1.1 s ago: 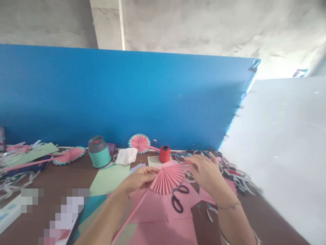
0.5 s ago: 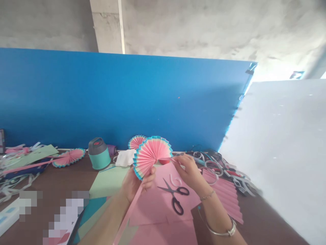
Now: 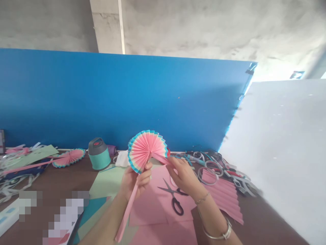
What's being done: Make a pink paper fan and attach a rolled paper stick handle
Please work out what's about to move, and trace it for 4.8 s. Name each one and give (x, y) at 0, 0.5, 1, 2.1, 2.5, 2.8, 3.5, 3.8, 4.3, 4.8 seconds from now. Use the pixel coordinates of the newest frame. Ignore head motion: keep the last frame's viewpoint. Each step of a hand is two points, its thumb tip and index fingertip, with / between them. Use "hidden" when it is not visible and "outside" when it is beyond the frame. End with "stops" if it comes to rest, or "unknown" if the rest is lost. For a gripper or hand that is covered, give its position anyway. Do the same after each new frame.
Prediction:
pink pleated paper fan with blue edge and handles: (148, 150) (144, 159) (147, 159) (163, 151) (161, 154) (162, 155) (164, 156) (164, 156) (159, 153) (169, 157)
left hand: (143, 165)/(146, 158) (154, 165)/(153, 166) (154, 164)/(156, 165) (142, 161)/(155, 162) (152, 170)/(158, 169) (153, 173)/(157, 170) (166, 182)/(167, 174) (169, 178)/(169, 172) (165, 172)/(168, 175) (164, 173)/(165, 181)
right hand: (170, 166)/(166, 165) (169, 165)/(168, 165) (164, 169)/(160, 166) (179, 161)/(171, 161) (174, 161)/(171, 163) (172, 161)/(171, 163) (173, 160)/(173, 165) (171, 162)/(169, 164) (169, 165)/(166, 164) (181, 154)/(182, 155)

